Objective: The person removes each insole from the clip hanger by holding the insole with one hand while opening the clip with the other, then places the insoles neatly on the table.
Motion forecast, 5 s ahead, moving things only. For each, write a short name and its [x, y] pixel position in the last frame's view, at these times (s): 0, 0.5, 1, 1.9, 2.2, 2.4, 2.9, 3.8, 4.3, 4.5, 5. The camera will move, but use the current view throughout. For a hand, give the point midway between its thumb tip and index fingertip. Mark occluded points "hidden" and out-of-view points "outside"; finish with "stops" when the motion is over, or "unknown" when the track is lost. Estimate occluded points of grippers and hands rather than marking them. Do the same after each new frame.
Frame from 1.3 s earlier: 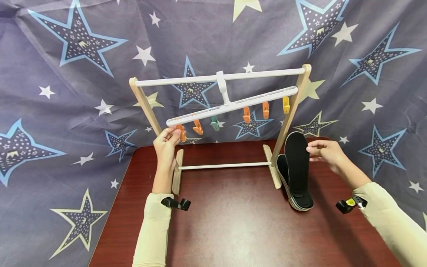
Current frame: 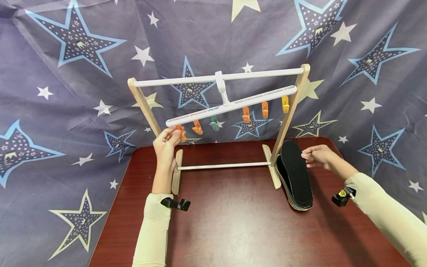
black insole: [297, 174] [295, 176] [295, 177] [294, 177] [294, 178] [294, 178] [294, 179] stops
right hand: [295, 156] [292, 158] [290, 159] [291, 159] [290, 160] [290, 160] [288, 162] stops

